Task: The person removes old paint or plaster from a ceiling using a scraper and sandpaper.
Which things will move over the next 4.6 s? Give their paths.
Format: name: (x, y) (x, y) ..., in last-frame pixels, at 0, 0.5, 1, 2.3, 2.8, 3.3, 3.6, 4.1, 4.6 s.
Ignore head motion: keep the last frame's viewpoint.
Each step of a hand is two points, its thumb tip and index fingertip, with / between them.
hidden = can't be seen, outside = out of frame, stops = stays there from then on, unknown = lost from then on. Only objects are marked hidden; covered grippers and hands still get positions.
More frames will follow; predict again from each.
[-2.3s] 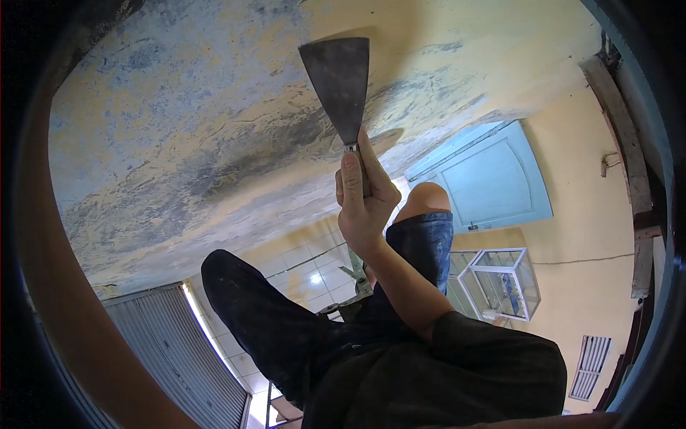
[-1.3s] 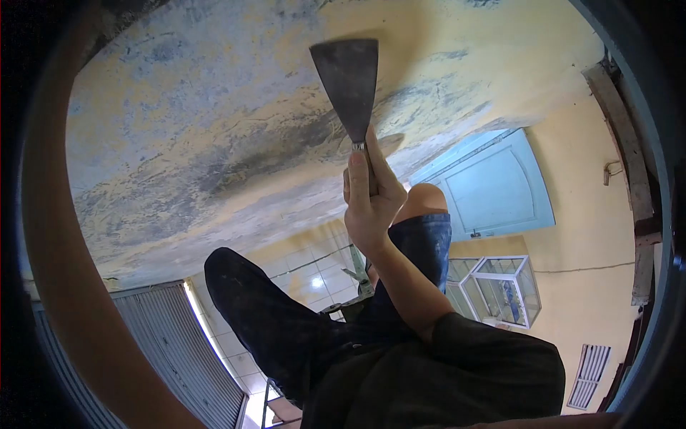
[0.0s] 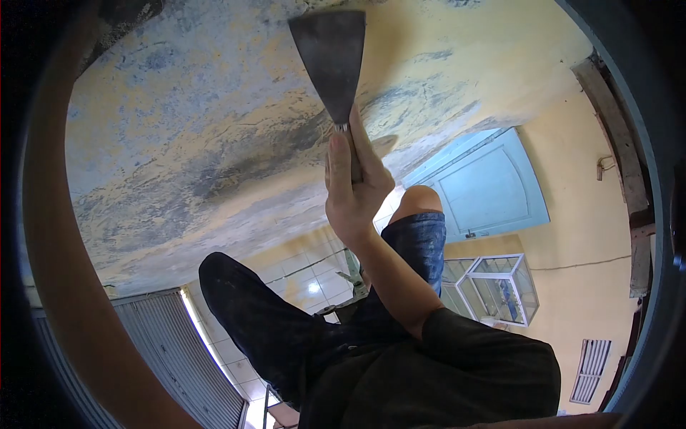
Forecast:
metal paint scraper: (336, 86) (333, 114) (327, 118) (324, 116) (323, 120) (313, 105) (312, 113) (309, 115) (313, 87)
right hand: (338, 139)/(353, 105) (332, 164)/(347, 135) (331, 165)/(344, 136) (327, 165)/(342, 135) (328, 167)/(342, 137) (320, 159)/(333, 126) (316, 164)/(332, 133) (311, 166)/(324, 136) (315, 140)/(328, 109)

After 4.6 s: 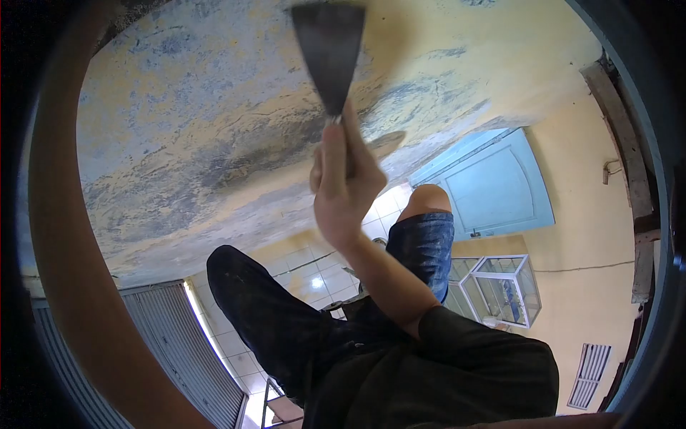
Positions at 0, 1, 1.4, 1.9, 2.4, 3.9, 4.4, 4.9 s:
metal paint scraper: (331, 77) (380, 180) (331, 197) (291, 312) (293, 303) (379, 174) (388, 178) (380, 179)
worn dark sandpaper sheet: (126, 11) (316, 238) (322, 235) (289, 218) (294, 223) (330, 228) (112, 101) hidden
right hand: (331, 131)/(345, 100) (384, 198)/(376, 206) (345, 221)/(340, 220) (324, 321)/(318, 310) (328, 319)/(322, 312) (374, 199)/(364, 201) (385, 196)/(373, 198) (378, 196)/(367, 199)

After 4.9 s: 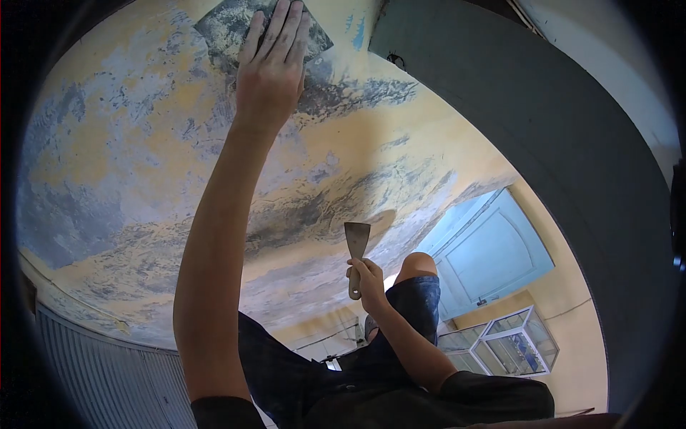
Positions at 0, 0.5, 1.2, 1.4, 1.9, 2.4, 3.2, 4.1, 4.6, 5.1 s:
metal paint scraper: (357, 247) (347, 246) (350, 249) (349, 251) (347, 253) (344, 255) stops
worn dark sandpaper sheet: (260, 34) (293, 59) (283, 45) (284, 49) (283, 46) (284, 46) (245, 33) (264, 34) (260, 40) (262, 39)
left hand: (302, 53)/(312, 16) (329, 83)/(336, 51) (319, 55)/(320, 20) (330, 61)/(325, 26) (326, 59)/(322, 44) (328, 54)/(327, 35) (297, 38)/(290, 1) (311, 47)/(317, 19) (303, 62)/(314, 32) (301, 55)/(309, 31)
right hand: (355, 259)/(348, 263) (346, 260)/(340, 264) (349, 262)/(343, 267) (348, 264)/(341, 269) (345, 266)/(339, 271) stops

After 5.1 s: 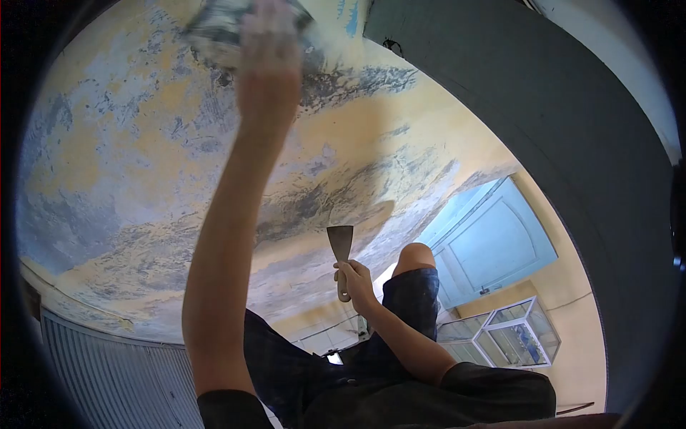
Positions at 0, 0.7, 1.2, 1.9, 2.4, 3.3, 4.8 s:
metal paint scraper: (341, 249) (346, 252) (346, 250) (338, 243) (343, 252) (346, 266) (313, 293)
worn dark sandpaper sheet: (247, 30) (244, 16) outside (284, 181) (324, 229) (350, 240) (323, 254)
left hand: (290, 44)/(297, 18) (299, 8)/outside (245, 4)/outside (241, 178)/(257, 170) (297, 224)/(304, 221) (324, 233)/(330, 235) (298, 261)/(315, 258)
right hand: (341, 263)/(335, 267) (344, 265)/(338, 269) (346, 264)/(339, 269) (342, 258)/(333, 264) (346, 258)/(337, 262) (347, 258)/(341, 260) (324, 257)/(320, 243)

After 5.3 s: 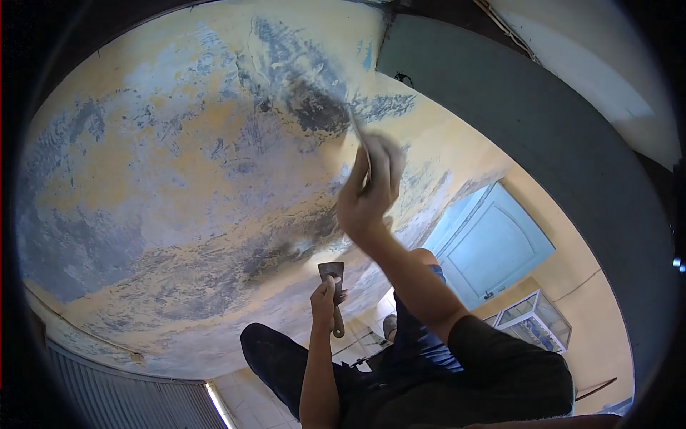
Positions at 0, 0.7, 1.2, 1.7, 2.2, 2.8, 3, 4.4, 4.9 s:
metal paint scraper: (333, 281) (323, 283) (322, 281) (322, 284) (321, 290) (324, 300) stops
worn dark sandpaper sheet: (360, 139) (292, 43) (272, 48) (342, 40) (289, 51) (315, 51) (347, 45) (329, 43) (332, 43)
left hand: (330, 279)/(340, 280) (319, 279)/(331, 282) (323, 280)/(330, 280) (337, 296)/(324, 276) (330, 301)/(308, 279) (332, 306)/(329, 302) (333, 307)/(331, 301) (336, 305)/(330, 304) (333, 306)/(328, 306)
right hand: (365, 151)/(365, 134) (300, 56)/(293, 23) (265, 61)/(262, 28) (306, 58)/(324, 18) (294, 59)/(302, 23) (301, 70)/(307, 37) (307, 70)/(309, 32) (304, 57)/(324, 23) (307, 70)/(316, 32)

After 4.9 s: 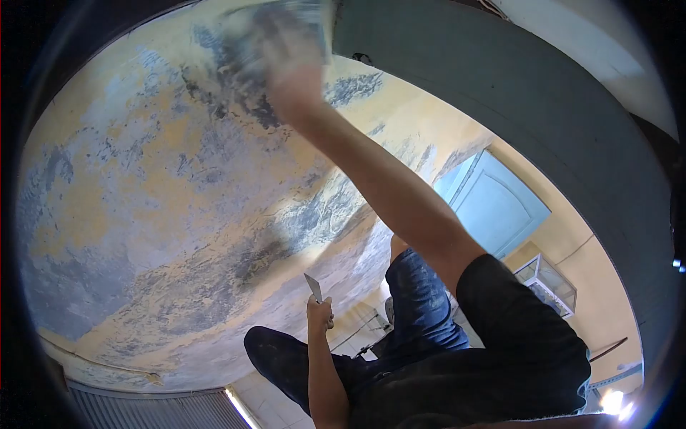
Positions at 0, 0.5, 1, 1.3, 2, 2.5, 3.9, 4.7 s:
worn dark sandpaper sheet: (277, 34) (282, 33) (282, 31) (290, 35) (280, 30) (279, 36) (234, 45) (268, 48)
right hand: (255, 68)/(256, 26) (252, 47)/(269, 4) (284, 43)/(282, 11) (281, 50)/(278, 10) (279, 48)/outside (270, 59)/(263, 19) (234, 78)/(234, 36) (263, 75)/(254, 39)

